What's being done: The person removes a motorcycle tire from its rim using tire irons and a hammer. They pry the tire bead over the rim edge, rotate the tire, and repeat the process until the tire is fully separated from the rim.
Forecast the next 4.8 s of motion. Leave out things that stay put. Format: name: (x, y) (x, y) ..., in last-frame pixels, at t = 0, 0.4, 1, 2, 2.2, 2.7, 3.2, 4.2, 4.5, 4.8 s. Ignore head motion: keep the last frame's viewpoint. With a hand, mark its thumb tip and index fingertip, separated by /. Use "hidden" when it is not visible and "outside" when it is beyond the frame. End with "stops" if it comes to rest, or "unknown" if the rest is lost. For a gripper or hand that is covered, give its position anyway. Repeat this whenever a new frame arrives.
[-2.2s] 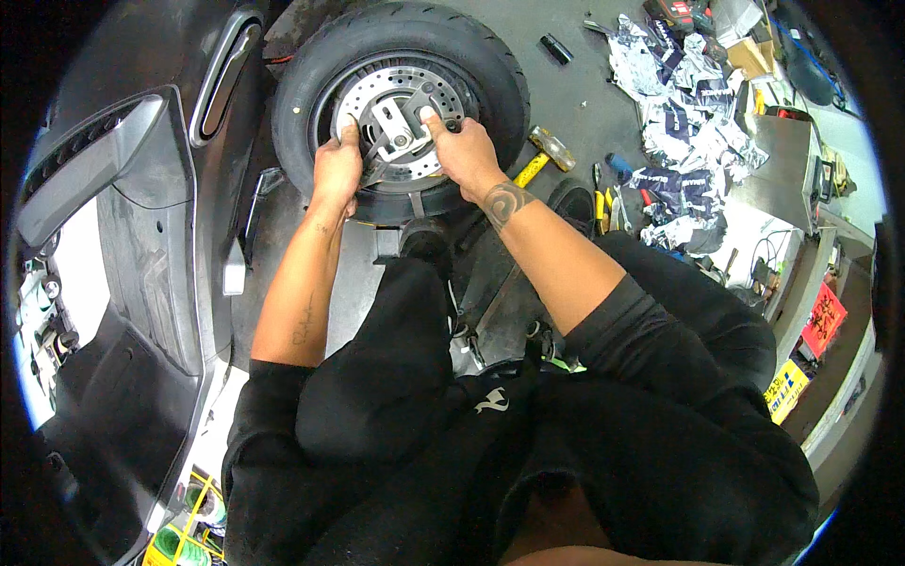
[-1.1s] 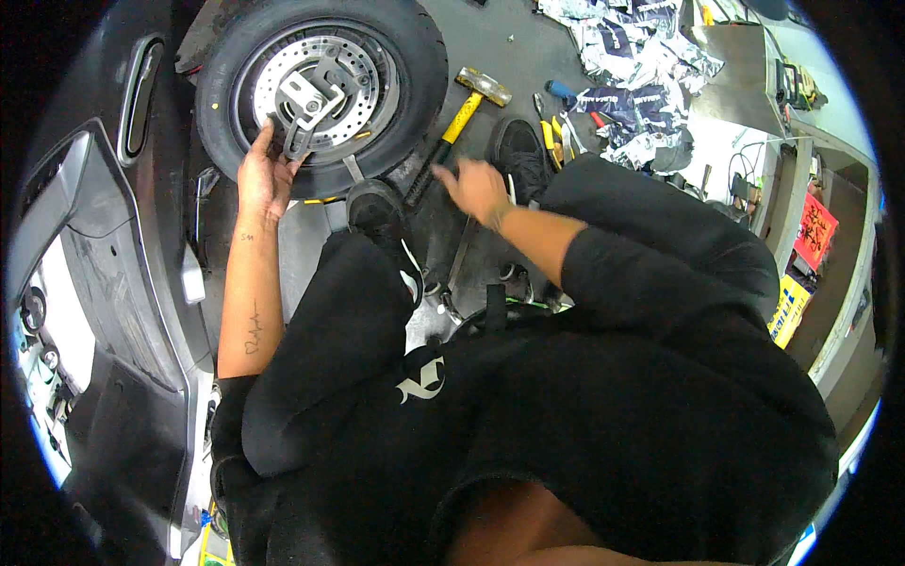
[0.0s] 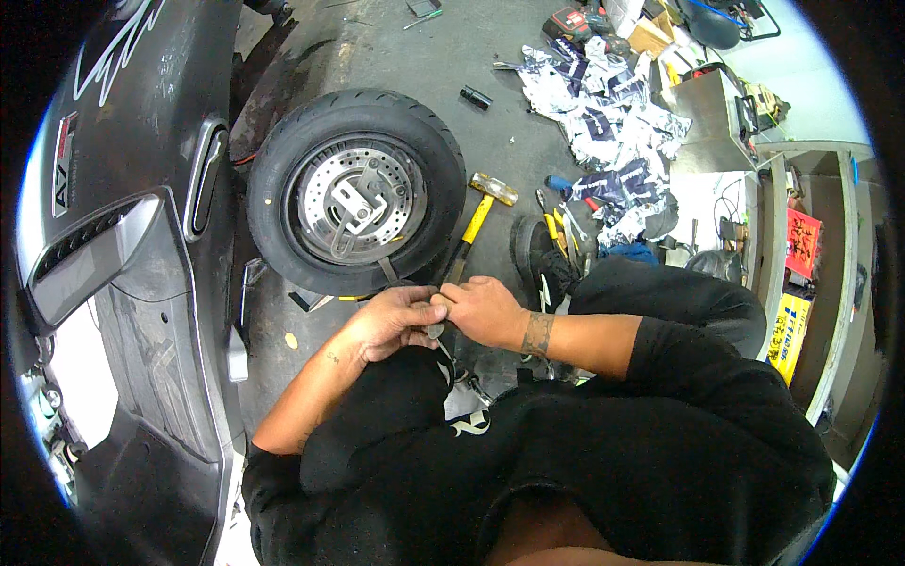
flat steel tire iron: (438, 330) (411, 270) (382, 266) (428, 226) (441, 227) (416, 234) (418, 234) (476, 198) (459, 208) (465, 187)
left hand: (443, 306)/(451, 301) (387, 352)/(402, 324) (380, 284)/(381, 288) (295, 219)/(242, 217) (292, 221)/(240, 220) (293, 216)/(243, 217) stops
right hand: (448, 314)/(442, 306) (434, 309)/(443, 283) (401, 253)/(411, 264) (422, 218)/(423, 251) (434, 218)/(442, 248) (411, 226)/(398, 257) (407, 226)/(400, 258) (467, 212)/(486, 222) (451, 222)/(466, 232) (458, 207)/(469, 198)

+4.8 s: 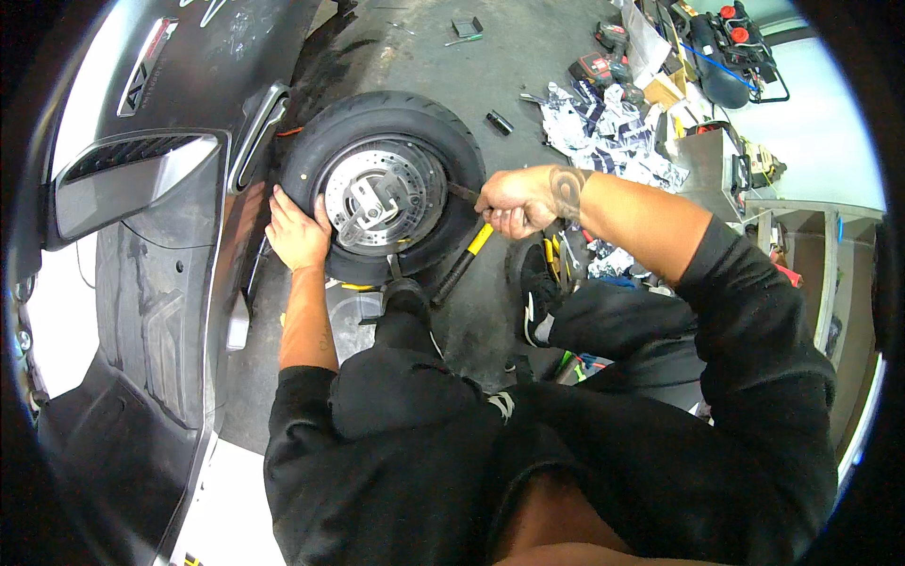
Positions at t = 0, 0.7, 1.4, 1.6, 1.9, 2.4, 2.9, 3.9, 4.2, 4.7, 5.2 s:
flat steel tire iron: (482, 201) (472, 189) (475, 181) (476, 179) (469, 173) (457, 163) (442, 159) (434, 159) (505, 181) (497, 185) (495, 195)
left hand: (319, 196)/(274, 187) (312, 158)/(280, 165) (309, 154)/(282, 159) (312, 153)/(284, 159) (309, 151)/(280, 157) (429, 183)/(440, 148) (421, 172)/(421, 169) (417, 167)/(424, 156) (418, 176)/(418, 156) (403, 189)/(404, 162) (407, 186)/(394, 169)
right hand: (475, 217)/(489, 210) (492, 207)/(494, 204) (470, 193)/(478, 188) (513, 183)/(512, 178) (482, 187)/(484, 177) (470, 165)/(484, 151) (452, 145)/(463, 130) (456, 150)/(466, 135) (532, 195)/(512, 172) (524, 197)/(525, 184) (520, 211)/(531, 202)

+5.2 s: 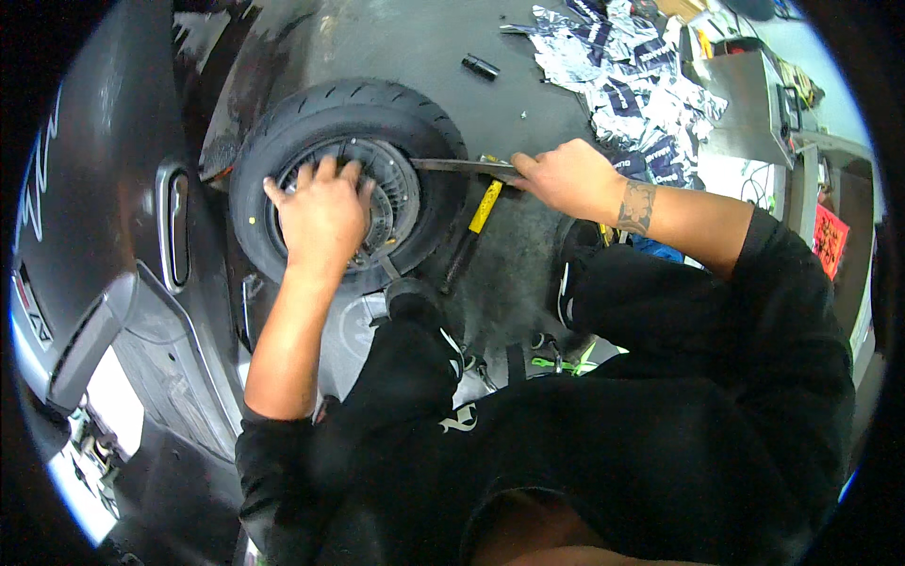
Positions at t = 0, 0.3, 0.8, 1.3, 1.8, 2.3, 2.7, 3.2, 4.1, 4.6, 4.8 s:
motorcycle wheel with black tire and brake disc: (349, 185) (353, 188) (364, 182) (364, 182) (369, 188) (363, 186) (367, 183) (383, 196) (366, 191) (339, 195) (341, 191)
flat steel tire iron: (484, 168) (502, 161) (486, 139) (482, 128) (554, 145) (526, 132) (523, 119) (535, 150) (557, 145) (528, 168) (515, 167)
flat steel tire iron: hidden hidden hidden hidden (626, 229) (626, 229) (628, 234) (630, 239) (642, 262) (533, 204) (467, 211)
left hand: (369, 190)/(350, 172) (379, 65)/(349, 77) (375, 76)/(358, 105) (365, 76)/(338, 107) (466, 162)/(439, 113) (468, 155)/(422, 130) (460, 156)/(420, 131) (447, 158)/(420, 119) (462, 157)/(431, 114) (477, 152)/(444, 115) (482, 151)/(449, 112)
right hand: (518, 185)/(532, 169) (517, 173)/(534, 160) (523, 168)/(539, 156) (512, 161)/(524, 147) (498, 165)/(510, 153) (496, 156)/(510, 146) (491, 158)/(502, 143) (653, 178)/(649, 185) (654, 270)/(651, 264) (570, 227)/(591, 225) (459, 213)/(476, 229)

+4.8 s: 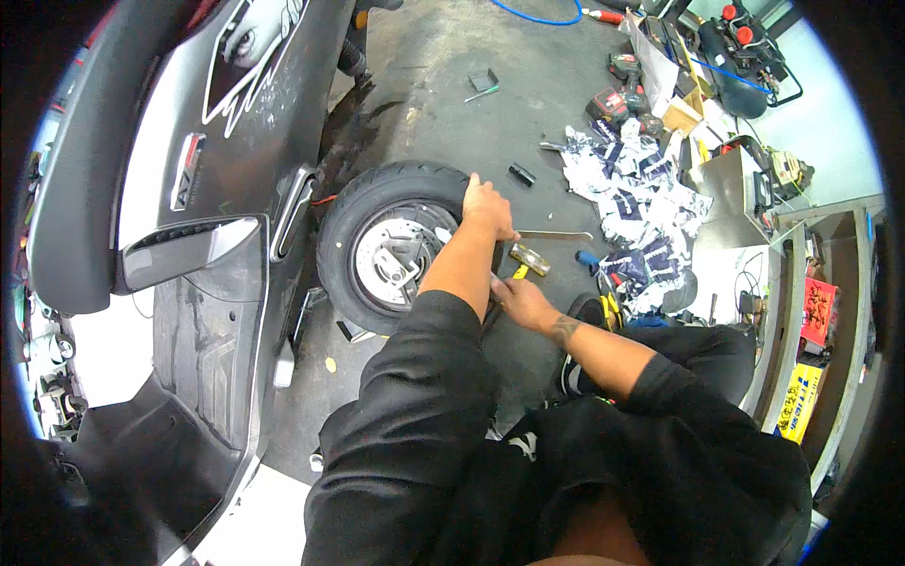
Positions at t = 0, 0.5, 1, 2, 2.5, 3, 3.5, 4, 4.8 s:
motorcycle wheel with black tire and brake disc: (403, 249) (400, 250) (399, 235) (415, 244) (425, 244) (423, 259) (417, 256) (416, 245) (416, 248)
flat steel tire iron: (540, 235) (544, 236) (543, 238) (532, 249) (539, 246) (547, 243) (489, 306) stops
flat steel tire iron: (498, 286) (452, 232) (433, 224) (433, 237) hidden hidden hidden (434, 169) (433, 174)
left hand: (516, 237)/(495, 206) (517, 239)/(497, 210) (517, 241)/(502, 208) (512, 245)/(491, 217) (505, 237)/(496, 219) (506, 234)/(492, 218) (477, 164)/(462, 184) (387, 163)/(366, 169) (396, 154)/(379, 167)
right hand: (493, 281)/(503, 300) (475, 268)/(476, 273) (449, 265)/(442, 274) (430, 246)/(438, 239) (442, 235)/(441, 224) (471, 185)/(470, 175) (469, 172)/(467, 175) (452, 154)/(477, 132) (447, 164)/(476, 142)

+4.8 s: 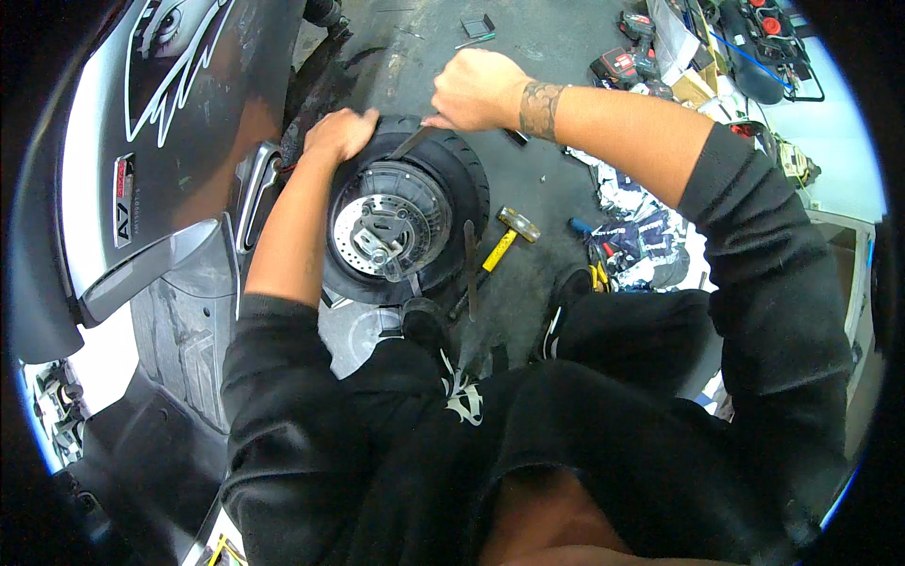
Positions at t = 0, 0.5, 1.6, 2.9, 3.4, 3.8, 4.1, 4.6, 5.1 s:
flat steel tire iron: (471, 270) (471, 270) (471, 270) (424, 197) (413, 202) (428, 203) (421, 213) (410, 174) (419, 181)
flat steel tire iron: (419, 137) (435, 122) (439, 108) (446, 106) (450, 109) (456, 109) (458, 106) (453, 106) (472, 96)
left hand: (376, 111)/(357, 122) (392, 108)/(371, 126) (422, 131)/(389, 104) (413, 140)/(393, 112) (417, 140)/(393, 114) (421, 140)/(396, 113) (422, 139)/(395, 114) (417, 136)/(388, 115) (421, 140)/(395, 121)
right hand: (435, 128)/(470, 102) (448, 90)/(480, 74) (462, 270)/(484, 266) (403, 197)/(417, 206) (384, 194)/(402, 209) (447, 178)/(428, 206) (480, 174)/(480, 202) (471, 203)/(420, 251) (361, 29)/(360, 83)

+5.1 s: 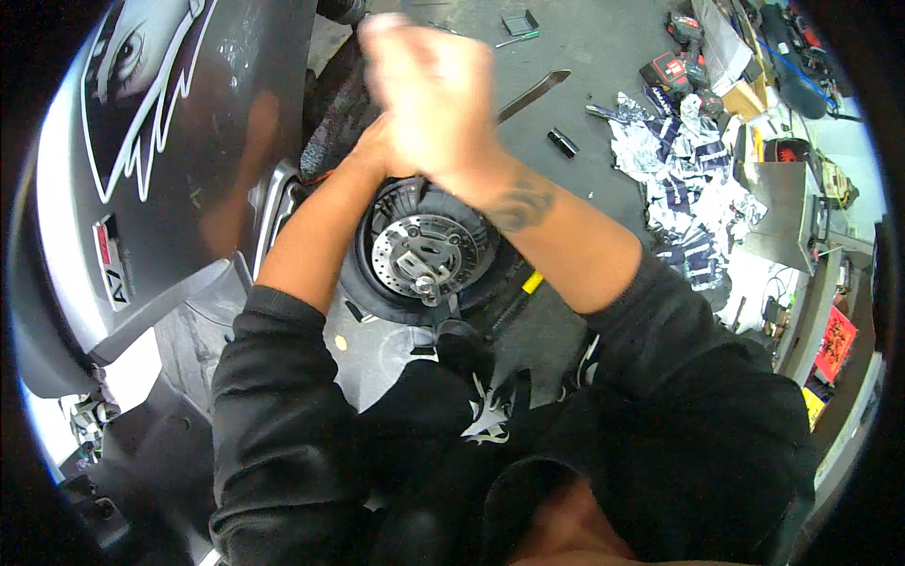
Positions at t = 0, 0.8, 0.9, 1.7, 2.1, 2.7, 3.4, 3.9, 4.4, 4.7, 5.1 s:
motorcycle wheel with black tire and brake disc: (431, 238) (436, 227) (436, 227) (433, 222) (438, 221) (439, 218) (444, 221) (436, 236) (429, 235) (433, 233) (439, 226)
flat steel tire iron: (457, 216) (465, 206) (461, 207) (464, 221) (471, 219) (465, 211) hidden hidden (351, 141) (351, 129) (367, 119)
flat steel tire iron: (518, 105) (498, 108) (498, 108) (498, 116) (499, 111) (496, 112) (497, 115) (505, 143) stops
left hand: (461, 154)/(432, 130) (461, 146)/(429, 119) (461, 146)/(429, 120) (460, 153)/(429, 121) (457, 151)/(426, 121) (453, 151)/(422, 122) (454, 150)/(426, 115) (454, 143)/(434, 112) (357, 148)/(359, 134) (380, 134)/(370, 147) (381, 129)/(364, 141)
right hand: (383, 36)/(387, 102) (487, 212)/(503, 215) (481, 211)/(497, 214) (466, 195)/(451, 220) (554, 186)/(544, 242) (522, 226)/(506, 271) (325, 216)/(353, 255) (301, 88)/(322, 127) (304, 29)/(313, 59) (315, 15)/(321, 21) (357, 28)/(361, 28)

